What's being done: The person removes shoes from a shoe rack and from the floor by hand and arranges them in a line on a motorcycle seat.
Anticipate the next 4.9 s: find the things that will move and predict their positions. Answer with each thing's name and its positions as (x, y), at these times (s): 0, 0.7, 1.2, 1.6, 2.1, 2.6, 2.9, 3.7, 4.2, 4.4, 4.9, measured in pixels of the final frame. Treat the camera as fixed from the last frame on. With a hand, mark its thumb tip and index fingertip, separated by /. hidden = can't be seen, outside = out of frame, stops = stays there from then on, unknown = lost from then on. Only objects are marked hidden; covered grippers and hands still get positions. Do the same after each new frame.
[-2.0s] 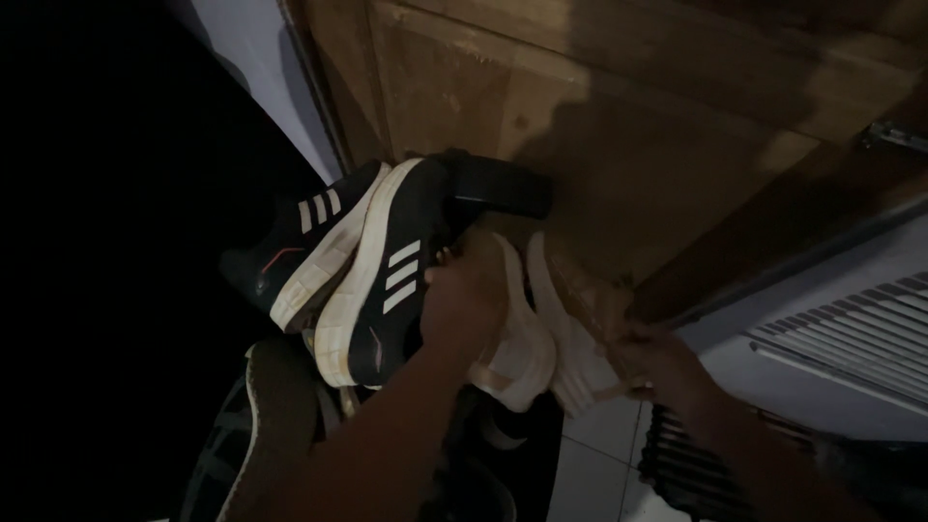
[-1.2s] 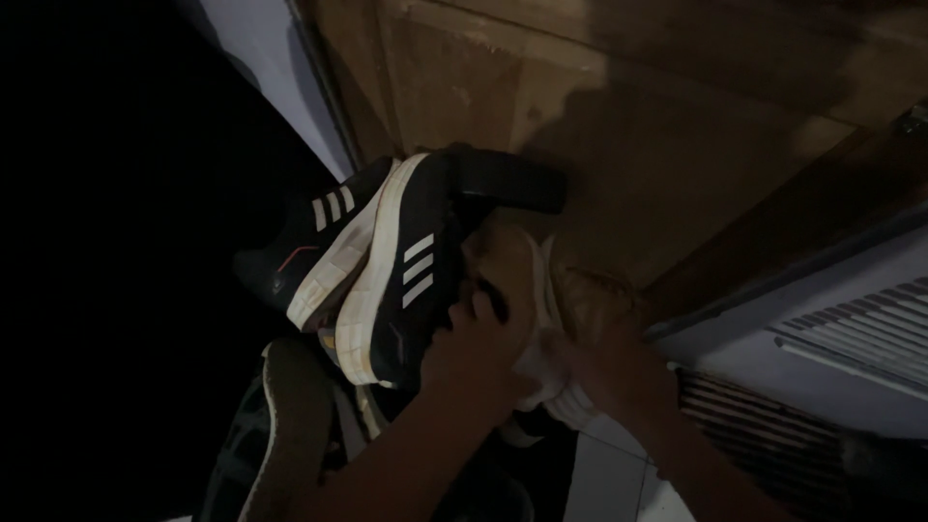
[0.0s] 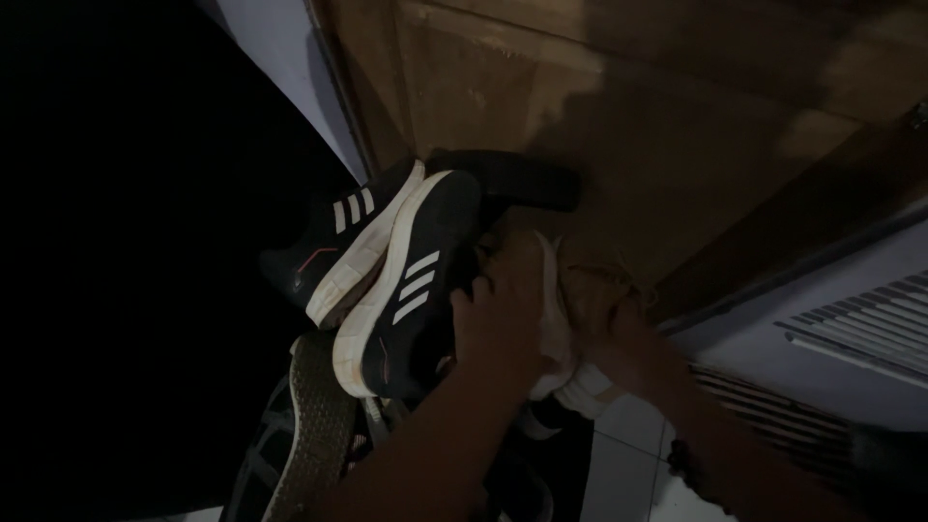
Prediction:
tan sneaker with white sole: (531, 302) (528, 296) (499, 324) (466, 335) stops
tan sneaker with white sole: (594, 319) (593, 325) (564, 347) (582, 349) stops
dark patterned shoe: (297, 428) (297, 428) (297, 428) (258, 394) (323, 418) (340, 406) (336, 419) (362, 380) (386, 455) (386, 455) hidden
dark patterned shoe: hidden hidden (432, 467) (404, 481) (439, 457) (438, 461) (440, 465) (448, 377) (488, 452) (488, 452) hidden
left hand: (561, 367)/(524, 266) (535, 338)/(524, 263) (486, 318)/(467, 321) (396, 412)/(369, 384) (351, 476)/(315, 422) (386, 468)/(315, 410) (394, 460)/(333, 420) (401, 411)/(381, 380) (453, 416)/(425, 353) (581, 446)/(527, 355) unknown
right hand: (561, 335)/(590, 300) (577, 334)/(590, 309) (561, 351)/(573, 339) (421, 431)/(488, 450) (457, 439)/(482, 420) (437, 453)/(465, 448) outside/(470, 445) (455, 398)/(475, 318) (584, 442)/(583, 367) outside/(776, 400) unknown

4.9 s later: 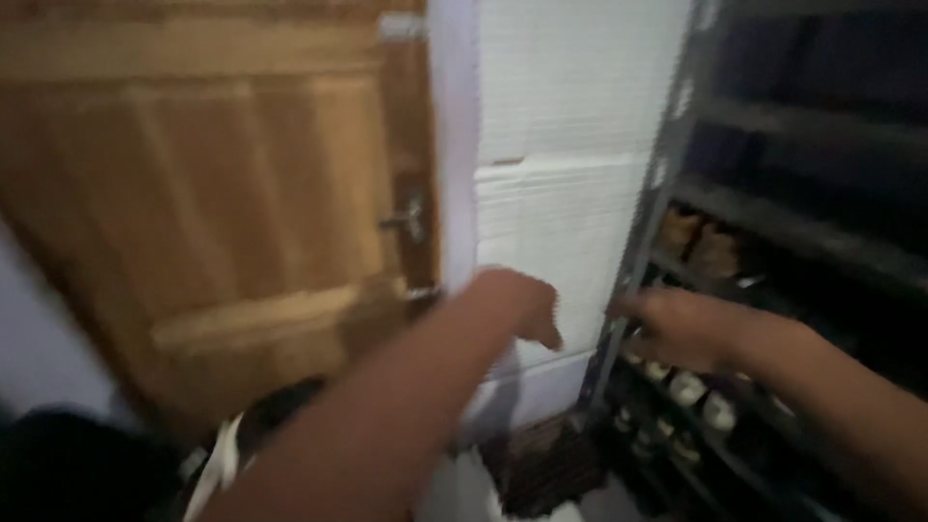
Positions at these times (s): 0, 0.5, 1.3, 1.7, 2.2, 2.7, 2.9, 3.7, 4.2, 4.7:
black sneaker with cream sole: hidden outside outside outside outside outside outside (770, 295) (421, 327) (102, 422)
black sneaker with cream sole: hidden outside outside outside outside outside outside (850, 284) (498, 281) (261, 344)
left hand: (552, 354)/(530, 329) outside/(919, 340) outside outside outside outside outside (731, 317)/(754, 255) (429, 351)/(438, 291) (215, 375)/(201, 324)
right hand: (626, 357)/(610, 321) outside outside outside outside outside outside (817, 328)/(827, 258) (489, 314)/(488, 266) (264, 358)/(276, 290)

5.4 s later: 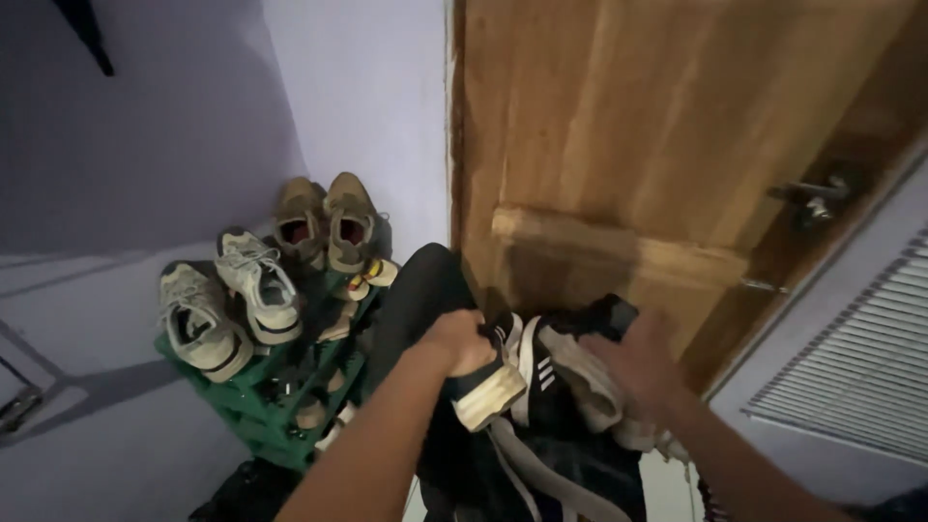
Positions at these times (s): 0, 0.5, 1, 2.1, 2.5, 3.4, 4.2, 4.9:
black sneaker with cream sole: (486, 377) (466, 263) (463, 311) (516, 358) (516, 358) hidden hidden hidden
black sneaker with cream sole: (592, 355) (531, 355) (519, 401) (530, 411) hidden hidden hidden hidden
left hand: (487, 350)/(482, 327) (470, 339)/(463, 319) (462, 397)/(444, 399) (525, 374)/(513, 357) (669, 387)/(653, 354) unknown
right hand: (585, 341)/(628, 325) (535, 355)/(575, 345) (511, 405)/(540, 423) (606, 367)/(601, 347) (816, 416)/(791, 367) unknown

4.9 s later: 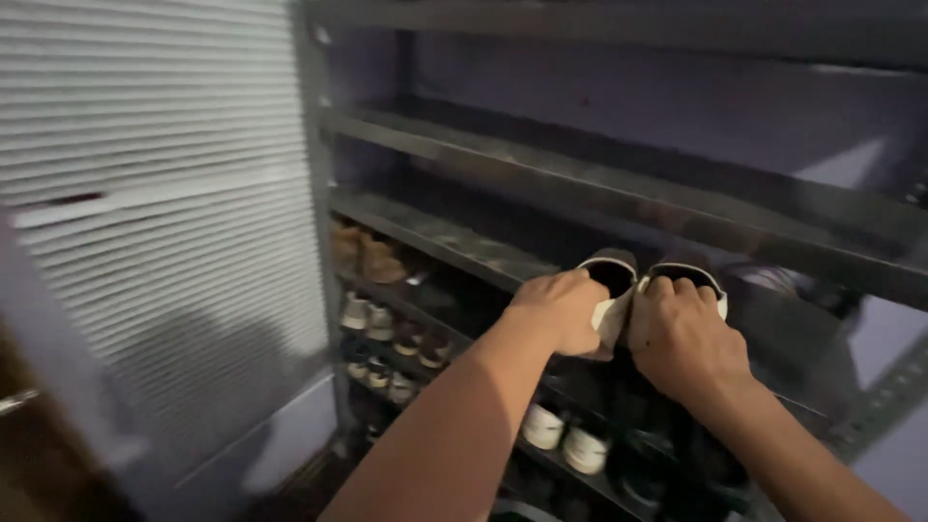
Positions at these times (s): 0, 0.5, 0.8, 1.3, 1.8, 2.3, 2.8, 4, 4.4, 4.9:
white loafer: (606, 297) (38, 347) hidden hidden hidden hidden hidden hidden hidden hidden
white loafer: (682, 297) (52, 300) hidden hidden hidden hidden hidden hidden hidden hidden
left hand: (602, 358)/(594, 317) (192, 384)/(192, 315) outside unknown
right hand: (646, 323)/(655, 301) (213, 336)/(235, 283) outside unknown

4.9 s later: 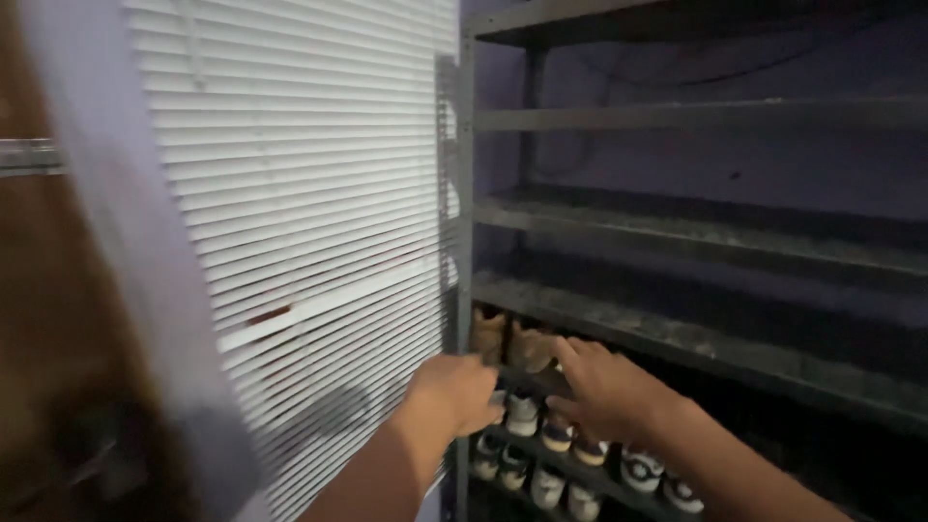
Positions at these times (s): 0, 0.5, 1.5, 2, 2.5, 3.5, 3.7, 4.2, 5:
brown boot: (487, 335) (487, 335) (479, 323) (464, 334) (307, 403) hidden hidden hidden hidden
brown boot: (531, 348) (531, 348) (519, 333) (529, 345) (389, 404) hidden hidden hidden hidden
left hand: (495, 416)/(475, 398) (501, 359)/(501, 326) (490, 364)/(486, 356) (456, 356)/(452, 337) (302, 412)/(297, 373) unknown
right hand: (551, 407)/(542, 345) (538, 358)/(546, 315) (513, 370)/(523, 342) (516, 376)/(526, 352) (370, 428)/(374, 375) unknown

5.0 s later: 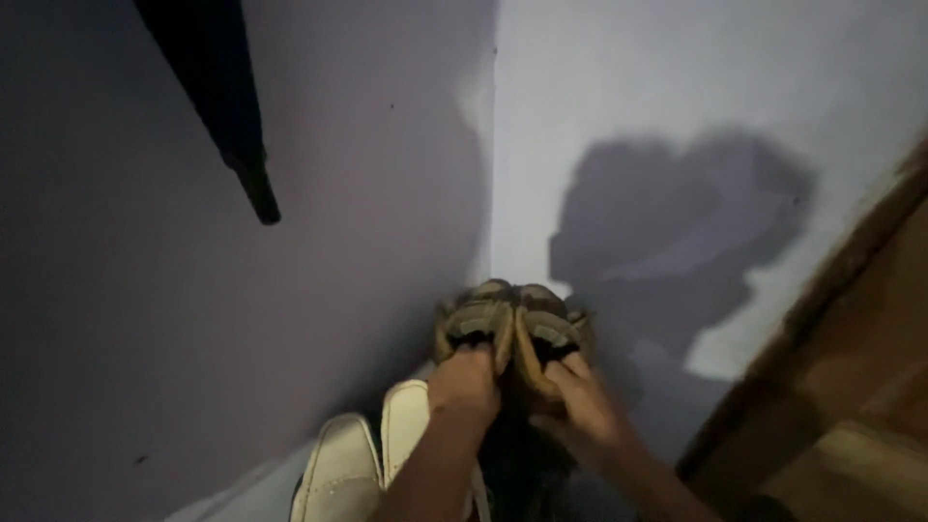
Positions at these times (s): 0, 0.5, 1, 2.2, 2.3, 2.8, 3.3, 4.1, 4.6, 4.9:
brown boot: (476, 331) (460, 331) (451, 322) (446, 333) (445, 335) (501, 323) (501, 323) hidden hidden hidden
brown boot: (551, 341) (550, 349) (550, 343) (543, 349) (545, 349) (563, 322) (563, 322) hidden hidden hidden
left hand: (490, 379)/(487, 354) (504, 387)/(468, 336) (477, 368)/(473, 340) (502, 393)/(497, 342) (503, 395)/(501, 344) (657, 380)/(663, 351) outside unknown
right hand: (536, 418)/(545, 374) (535, 435)/(559, 364) (553, 377)/(569, 358) (549, 426)/(575, 341) (560, 427)/(582, 343) (727, 437)/(703, 349) outside unknown

